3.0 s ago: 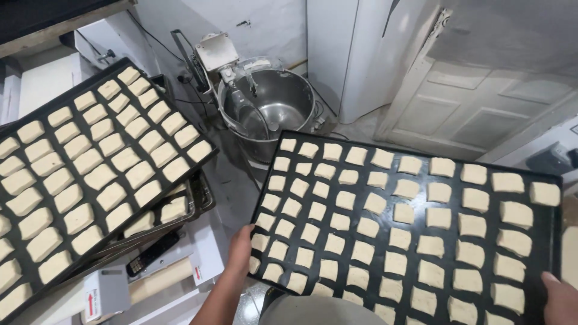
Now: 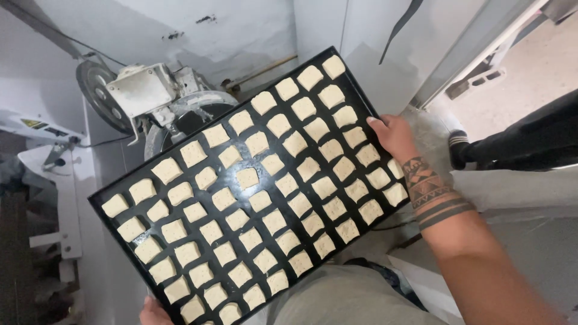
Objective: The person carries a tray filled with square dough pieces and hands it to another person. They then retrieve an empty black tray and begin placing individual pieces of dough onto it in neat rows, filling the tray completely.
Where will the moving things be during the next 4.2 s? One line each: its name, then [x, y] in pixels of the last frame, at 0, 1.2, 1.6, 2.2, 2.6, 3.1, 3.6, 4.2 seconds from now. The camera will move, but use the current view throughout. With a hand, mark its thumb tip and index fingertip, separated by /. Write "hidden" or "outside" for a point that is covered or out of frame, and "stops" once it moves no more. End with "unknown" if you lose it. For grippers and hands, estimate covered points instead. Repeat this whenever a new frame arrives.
black tray filled with dough squares: [257, 194] [297, 152] [292, 149] [300, 143] [296, 140] [310, 134] [325, 77] [374, 36]
right hand: [371, 116]/[389, 130] [398, 56]/[397, 85] [390, 55]/[390, 88] [401, 49]/[406, 81] [391, 50]/[395, 80] [401, 60]/[422, 61] [396, 46]/[393, 50] [296, 241]/[300, 240]

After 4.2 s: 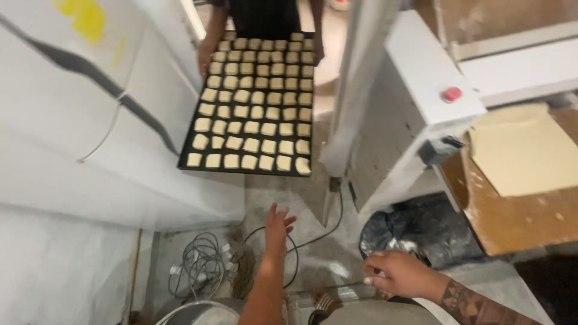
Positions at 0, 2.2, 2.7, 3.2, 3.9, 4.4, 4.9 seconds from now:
left hand: [283, 211]/[274, 206] [575, 217]/[554, 224] [561, 264]/[540, 269] [499, 258]/[481, 262] outside outside outside

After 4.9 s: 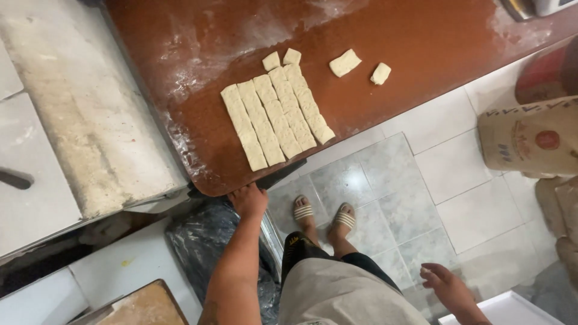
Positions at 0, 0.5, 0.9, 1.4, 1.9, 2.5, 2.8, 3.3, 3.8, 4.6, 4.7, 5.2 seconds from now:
black baking tray: [278, 174] [277, 176] [263, 181] [281, 194] [313, 221] [494, 256] outside outside outside outside outside outside
left hand: [262, 192]/[251, 181] [269, 196]/[254, 181] [272, 212]/[254, 188] [277, 210]/[277, 207] [321, 241]/[319, 243] [546, 267]/[543, 280] outside [523, 76]/[501, 81] [464, 30]/[452, 39] outside/[449, 10] outside/[442, 23] [455, 33]/[421, 42]
right hand: [425, 272]/[420, 269] [426, 286]/[424, 287] [417, 275]/[418, 278] [421, 276]/[416, 273] [424, 283]/[420, 284] [573, 317]/[553, 310] outside outside outside outside/[568, 46] outside/[572, 51] outside/[568, 50]

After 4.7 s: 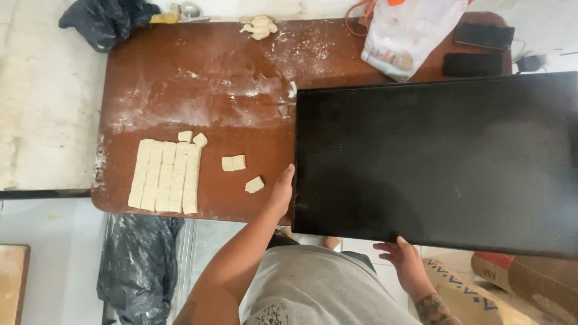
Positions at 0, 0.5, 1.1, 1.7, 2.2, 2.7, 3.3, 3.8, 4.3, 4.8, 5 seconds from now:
black baking tray: [438, 164] [429, 167] [407, 172] stops
square dough piece: [255, 185] [255, 185] [255, 185] [249, 183] [247, 199] [310, 221] stops
square dough piece: [239, 162] [239, 162] [239, 162] [239, 162] [239, 161] [253, 188] [312, 202] [306, 203] stops
square dough piece: [228, 163] [228, 163] [228, 163] [228, 163] [237, 180] [248, 197] [291, 211] [279, 217] [314, 185] [306, 178] [306, 178]
left hand: [290, 165]/[291, 166] [303, 178]/[292, 170] [234, 186]/[230, 179] [220, 174]/[214, 159] [235, 169]/[234, 152] [252, 193]/[251, 185] [293, 214]/[298, 203] [279, 217]/[281, 207] [279, 208]/[280, 203] [180, 215]/[179, 216] [181, 205]/[185, 209]
right hand: [399, 237]/[386, 244] [397, 237]/[389, 241] [328, 237]/[328, 238] [250, 191]/[250, 185] [247, 202]/[249, 192] [311, 221]/[309, 212] [307, 208]/[311, 200] [307, 206]/[306, 195] [317, 188]/[320, 180] [245, 178]/[245, 167] [196, 156]/[203, 154]

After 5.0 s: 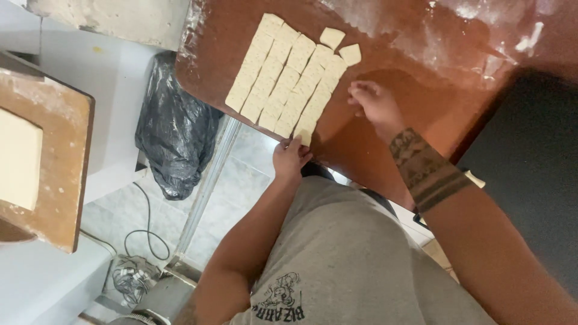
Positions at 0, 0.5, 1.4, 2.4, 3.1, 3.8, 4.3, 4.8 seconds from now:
square dough piece: [350, 54] [344, 67] [474, 158] [487, 165] stops
square dough piece: [336, 65] [330, 77] [448, 151] [462, 195] [448, 185] [479, 165] [507, 139] [507, 139]
square dough piece: [329, 79] [322, 89] [424, 151] [441, 197] [427, 188] [423, 193] [450, 176] [521, 124]
square dough piece: [322, 94] [314, 102] [400, 150] [417, 198] [404, 189] [403, 188] [428, 181] [415, 177]
square dough piece: [313, 109] [307, 116] [375, 152] [400, 207] [390, 200] [392, 201] [415, 197] [405, 193]
square dough piece: [307, 124] [305, 131] [346, 145] [368, 121] stops
square dough piece: [303, 138] [303, 143] [345, 132] [350, 124] stops
left hand: [298, 138]/[295, 140] [303, 132]/[299, 128] [411, 119]/[446, 134] [416, 185]/[446, 181] [403, 178]/[430, 172] [416, 186]/[420, 179] [433, 180]/[435, 170] [420, 182]/[417, 170]
right hand: [353, 90]/[355, 84] [332, 77]/[345, 68] [454, 166]/[458, 152] [480, 168]/[490, 152] [470, 191]/[480, 176] [477, 177]/[484, 163] [482, 156]/[481, 152] [519, 132]/[531, 118]

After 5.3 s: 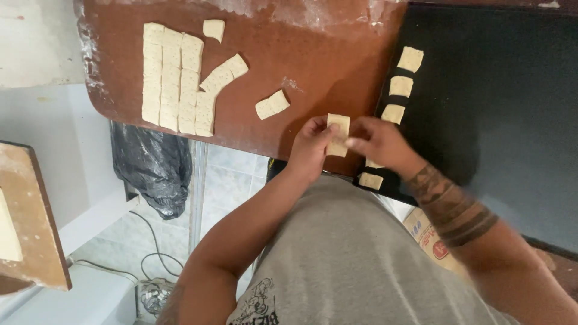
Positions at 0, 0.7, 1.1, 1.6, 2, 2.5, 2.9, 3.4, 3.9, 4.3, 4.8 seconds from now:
square dough piece: [339, 125] [422, 27] stops
square dough piece: [337, 146] [305, 129] [335, 141] [396, 189] stops
square dough piece: [279, 100] [279, 100] [279, 100] [279, 100] [279, 100] [279, 100] [279, 100] [281, 105] [372, 154] [402, 169] [403, 172]
square dough piece: [265, 108] [265, 108] [265, 108] [265, 108] [265, 108] [265, 108] [265, 108] [270, 112] [296, 135] [338, 141] [398, 151]
left hand: [338, 125]/[333, 120] [304, 126]/[297, 125] [333, 140]/[328, 135] [340, 150]/[340, 146] [274, 140]/[275, 139] [245, 125]/[248, 125] [240, 102]/[242, 102] [270, 119]/[263, 107] [300, 140]/[293, 130] [344, 145]/[343, 133] [378, 153]/[375, 142]
right hand: [346, 142]/[350, 130] [423, 27]/[436, 11] [400, 78]/[402, 77] [404, 192]/[403, 175] [401, 194]/[408, 188] [407, 191]/[416, 192] [396, 199]/[409, 198] [292, 120]/[302, 104] [370, 160]/[376, 148] [406, 173]/[410, 161] [403, 158]/[409, 147]

